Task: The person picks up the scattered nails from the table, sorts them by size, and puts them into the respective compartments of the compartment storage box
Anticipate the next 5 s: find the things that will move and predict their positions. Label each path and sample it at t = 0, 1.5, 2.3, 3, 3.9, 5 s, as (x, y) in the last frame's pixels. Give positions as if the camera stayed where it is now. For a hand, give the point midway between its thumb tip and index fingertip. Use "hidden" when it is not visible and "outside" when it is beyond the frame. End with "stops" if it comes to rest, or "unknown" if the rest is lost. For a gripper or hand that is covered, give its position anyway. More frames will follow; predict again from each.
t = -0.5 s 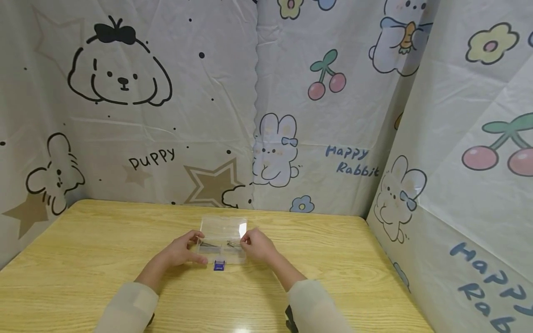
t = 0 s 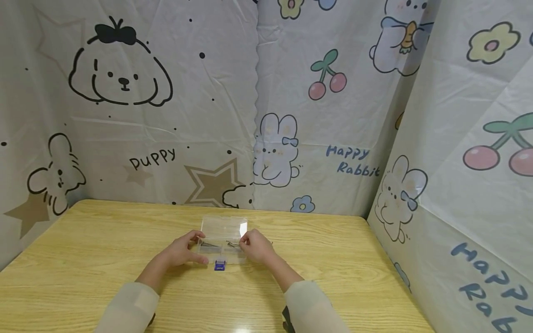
small metal nail: hidden hidden (282, 258) (282, 259) (279, 255) (258, 251)
right hand: (241, 242) (266, 246) (284, 256) (285, 258) (283, 254) (263, 249)

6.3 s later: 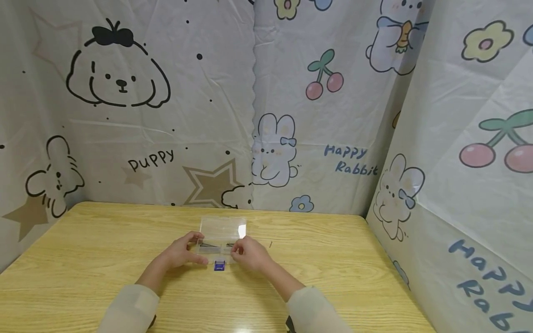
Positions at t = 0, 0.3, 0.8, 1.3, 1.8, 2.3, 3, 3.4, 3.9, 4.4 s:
small metal nail: (274, 266) (274, 266) (274, 266) (274, 266) (274, 266) (274, 266) (275, 265) (273, 263) (269, 261) (262, 258)
right hand: (233, 252) (232, 252) (236, 251) (252, 251) (268, 257) (279, 264) (278, 265) (277, 263) (273, 260) (267, 258)

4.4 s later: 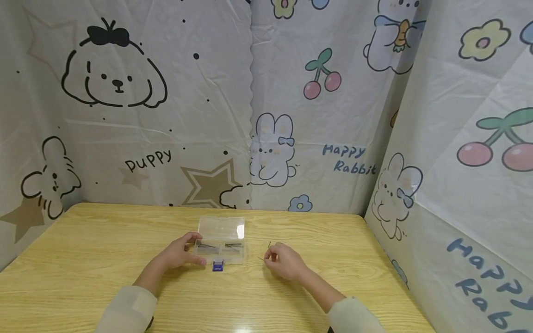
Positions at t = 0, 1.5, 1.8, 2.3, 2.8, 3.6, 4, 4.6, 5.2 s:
small metal nail: (261, 258) (236, 257) (233, 256) (233, 254) (234, 255) (236, 259) stops
right hand: (265, 259) (241, 255) (239, 254) (238, 252) (237, 251) (256, 242) (269, 241) stops

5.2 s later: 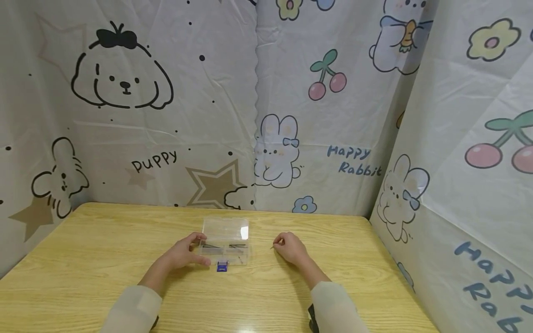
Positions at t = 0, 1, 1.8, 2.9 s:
small metal nail: (272, 246) (274, 247) (262, 248) (239, 250)
right hand: (274, 243) (274, 244) (264, 245) (241, 251)

